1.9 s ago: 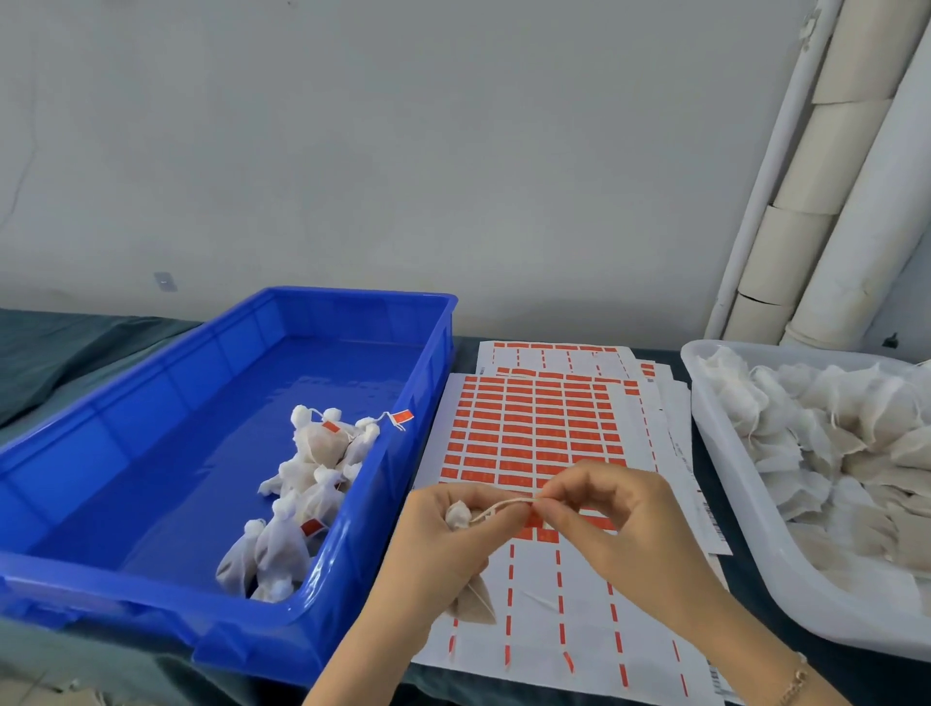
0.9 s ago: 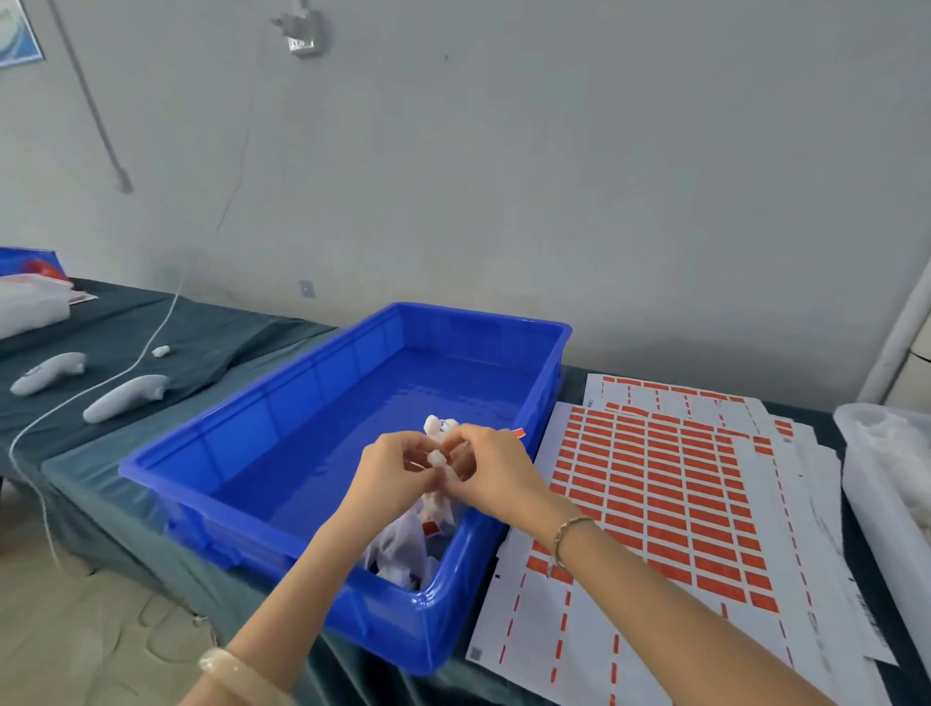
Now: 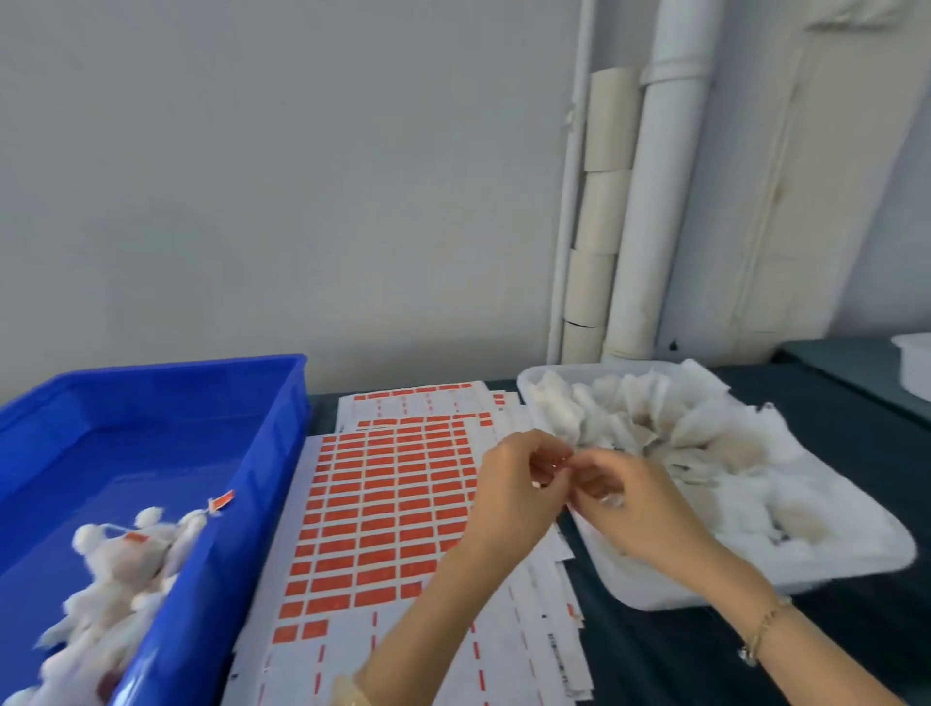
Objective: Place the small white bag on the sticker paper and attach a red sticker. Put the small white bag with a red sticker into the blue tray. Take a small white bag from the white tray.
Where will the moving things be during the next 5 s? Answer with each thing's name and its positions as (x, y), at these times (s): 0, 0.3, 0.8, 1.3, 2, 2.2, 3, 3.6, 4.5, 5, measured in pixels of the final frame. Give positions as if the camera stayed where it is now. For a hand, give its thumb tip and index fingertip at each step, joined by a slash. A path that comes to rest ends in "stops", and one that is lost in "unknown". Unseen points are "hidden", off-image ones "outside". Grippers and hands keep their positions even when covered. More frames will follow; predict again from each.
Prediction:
small white drawstring bag: hidden hidden hidden (709, 502) (655, 439) (596, 423) (406, 587) (415, 581) (434, 600) (403, 571)
left hand: (573, 465)/(575, 455) (681, 491)/(683, 472) (714, 514)/(698, 490) (685, 504)/(693, 493) (656, 425)/(647, 449) (594, 412)/(592, 428) (406, 549)/(412, 536) (403, 547)/(402, 539) (430, 520)/(448, 535) (405, 539)/(429, 537)
right hand: (567, 493)/(552, 476) (700, 481)/(688, 464) (723, 517)/(725, 465) (726, 470)/(722, 479) (648, 418)/(649, 404) (608, 414)/(608, 387) (402, 531)/(389, 524) (439, 546)/(440, 531) (450, 475)/(448, 471) (465, 509)/(468, 499)

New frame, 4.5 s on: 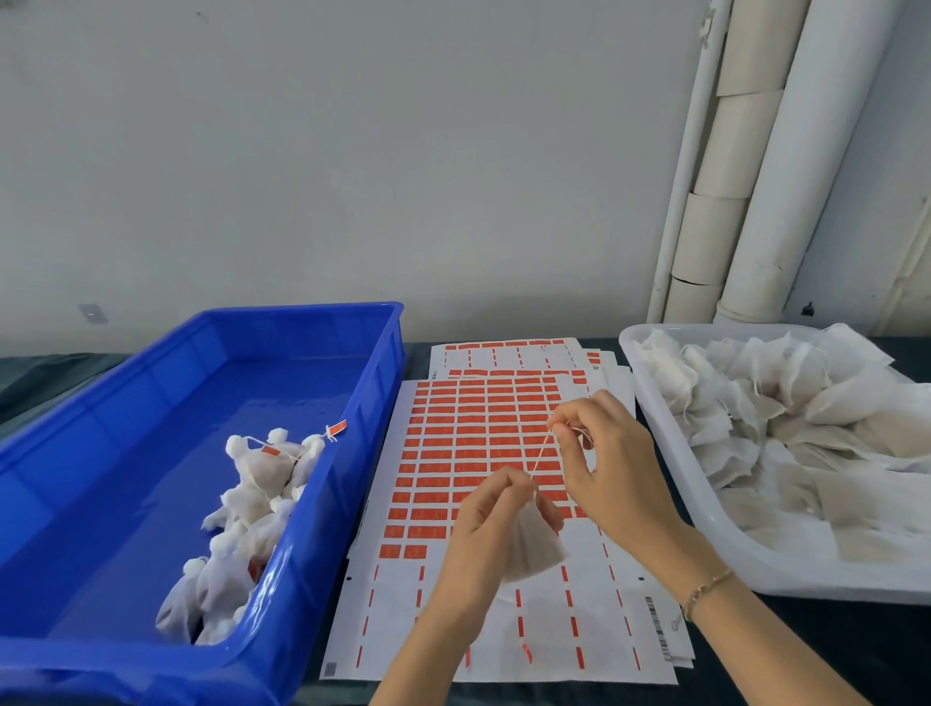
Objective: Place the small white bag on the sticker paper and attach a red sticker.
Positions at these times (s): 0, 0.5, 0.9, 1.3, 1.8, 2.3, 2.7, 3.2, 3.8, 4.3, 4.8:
small white drawstring bag: (531, 544) (500, 513) (504, 493) (500, 490) (516, 511) (509, 520) (522, 514) (528, 512) (520, 531) (510, 547) (506, 571)
left hand: (530, 469)/(548, 485) (507, 483)/(528, 484) (525, 492)/(527, 466) (508, 469)/(532, 468) (517, 480)/(522, 474) (508, 489)/(522, 493) (522, 485)/(531, 486) (526, 486)/(535, 480) (528, 502)/(529, 509) (509, 487)/(516, 482) (514, 483)/(533, 475)
right hand: (552, 426)/(548, 423) (562, 463)/(565, 453) (517, 516)/(521, 517) (526, 491)/(528, 489) (525, 482)/(536, 468) (524, 503)/(525, 506) (527, 521)/(526, 493) (535, 519)/(537, 484) (518, 511)/(520, 496) (543, 463)/(548, 469) (538, 445)/(543, 450)

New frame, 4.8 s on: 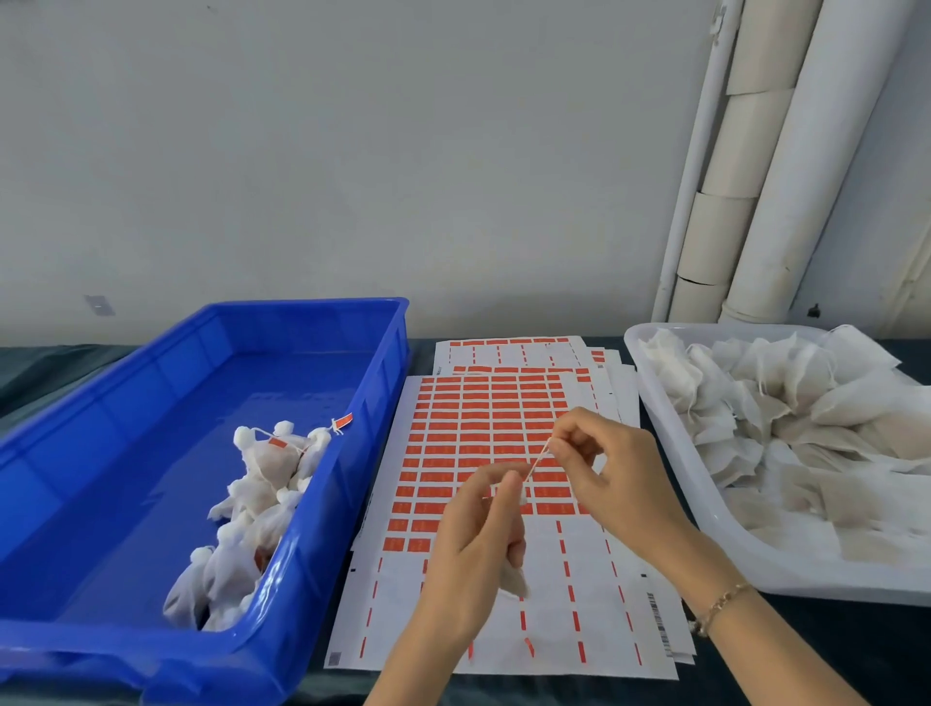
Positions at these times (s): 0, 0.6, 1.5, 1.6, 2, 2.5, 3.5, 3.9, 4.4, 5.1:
small white drawstring bag: (511, 565) (495, 582) (521, 530) (537, 525) (549, 518) (557, 530) (490, 524) (507, 553) (501, 557) (475, 563)
red sticker: hidden (581, 495) (581, 495) (581, 495) (584, 492) (587, 500) (524, 482) (544, 515) (561, 518) (564, 493)
left hand: (519, 477)/(538, 471) (499, 521)/(511, 530) (563, 511)/(556, 490) (584, 503)/(576, 471) (588, 507)/(588, 480) (585, 513)/(593, 507) (509, 464)/(506, 472) (535, 486)/(534, 493) (544, 504)/(532, 498) (535, 503)/(530, 505)
right hand: (543, 441)/(548, 446) (600, 513)/(611, 490) (586, 507)/(574, 501) (593, 504)/(576, 503) (606, 494)/(578, 503) (606, 497)/(578, 504) (595, 504)/(605, 474) (531, 504)/(540, 461) (546, 505)/(547, 496) (563, 477)/(562, 463)

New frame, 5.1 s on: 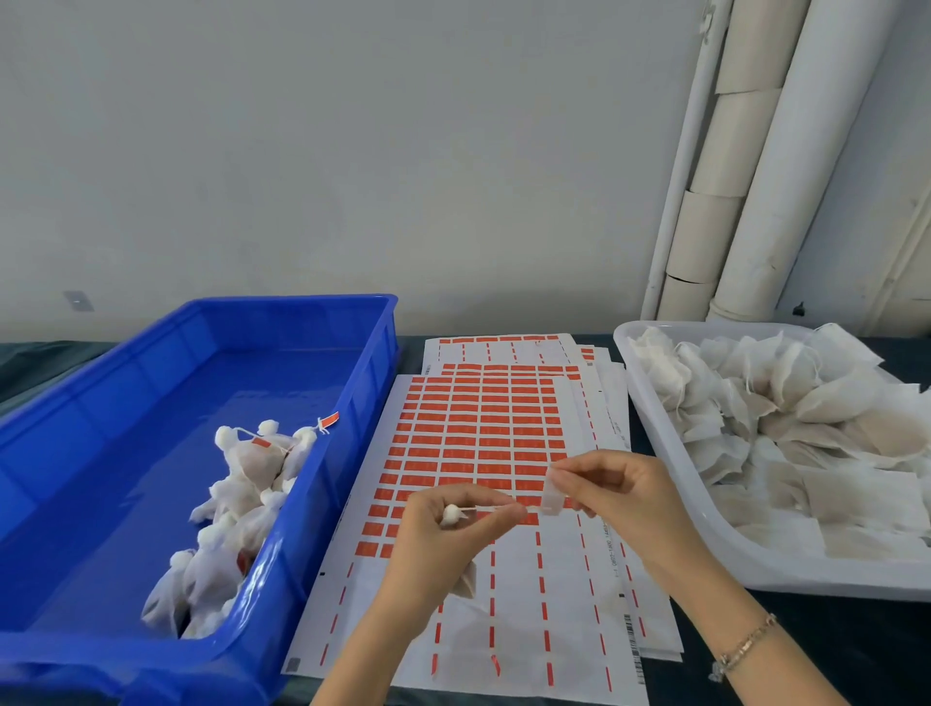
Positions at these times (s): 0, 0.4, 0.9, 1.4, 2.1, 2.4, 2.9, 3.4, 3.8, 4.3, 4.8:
small white drawstring bag: (463, 565) (474, 561) (476, 561) (474, 558) (479, 560) (483, 565) (481, 572) (478, 568) (482, 568) (481, 564) (481, 554)
red sticker: (553, 493) (538, 504) (537, 501) (522, 487) (527, 485) (534, 488) (533, 498) (530, 494) (531, 496) (527, 497) (528, 478)
left hand: (524, 503)/(519, 505) (536, 492)/(534, 495) (528, 485)/(524, 489) (509, 476)/(505, 482) (514, 478)/(512, 486) (519, 480)/(519, 487) (515, 480)/(522, 507) (510, 481)/(511, 502) (511, 477)/(507, 510) (519, 475)/(517, 488) (501, 479)/(510, 461)
right hand: (552, 476)/(552, 462) (532, 478)/(533, 466) (534, 477)/(533, 468) (569, 428)/(539, 440) (539, 494)/(535, 466) (542, 484)/(540, 475) (541, 491)/(534, 478) (544, 507)/(532, 481) (549, 512)/(534, 482) (537, 506)/(533, 477) (529, 475)/(528, 466)

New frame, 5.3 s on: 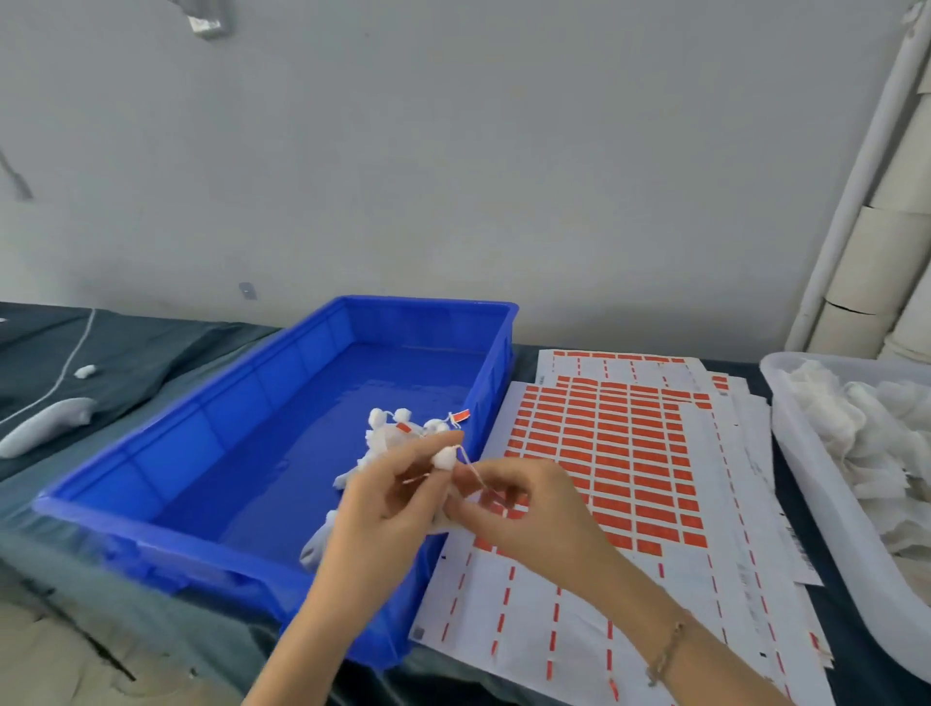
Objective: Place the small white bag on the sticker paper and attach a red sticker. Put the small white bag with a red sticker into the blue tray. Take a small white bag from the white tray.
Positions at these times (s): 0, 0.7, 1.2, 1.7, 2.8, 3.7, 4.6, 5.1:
small white drawstring bag: (441, 498) (363, 510) (393, 494) stops
small white drawstring bag: hidden hidden hidden hidden outside (714, 506) (687, 570) (634, 515)
left hand: (447, 468)/(469, 439) (366, 478)/(373, 469) (500, 436)/(525, 414) outside outside (748, 461)/(740, 471) (681, 489)/(706, 523) (631, 474)/(649, 477)
right hand: (438, 493)/(435, 483) (377, 468)/(379, 448) (489, 466)/(474, 449) outside outside (726, 452)/(715, 438) (682, 459)/(681, 449) (706, 491)/(712, 483)

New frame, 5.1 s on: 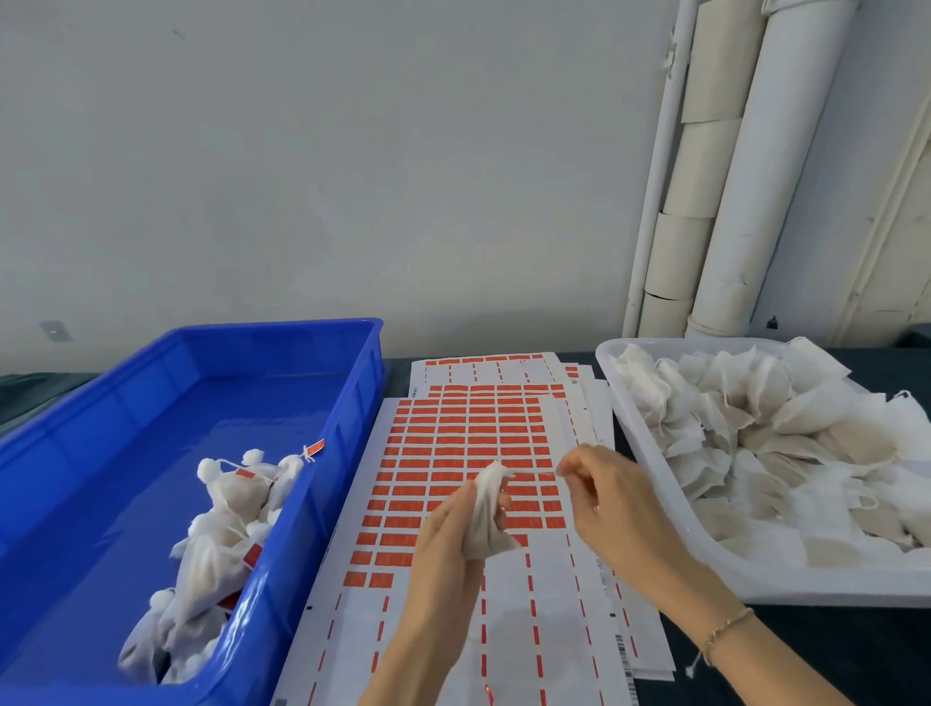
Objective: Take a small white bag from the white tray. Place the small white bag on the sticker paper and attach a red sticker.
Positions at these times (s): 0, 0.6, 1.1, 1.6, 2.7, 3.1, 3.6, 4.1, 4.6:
small white drawstring bag: (489, 517) (485, 515) (502, 547) (509, 556) (500, 581) (507, 586) (503, 580) (524, 557) (520, 530)
left hand: (478, 478)/(497, 477) (493, 493)/(507, 490) (498, 510)/(502, 514) (502, 525)/(520, 523) (498, 545)/(498, 538) (487, 510)/(532, 538) (508, 508)/(515, 516) (529, 499)/(535, 507) (562, 515)/(563, 496)
right hand: (549, 479)/(554, 470) (514, 501)/(512, 500) (510, 520)/(522, 510) (518, 548)/(514, 529) (529, 548)/(535, 539) (534, 523)/(533, 506) (576, 503)/(569, 486) (569, 514)/(579, 493) (570, 510)/(553, 522)

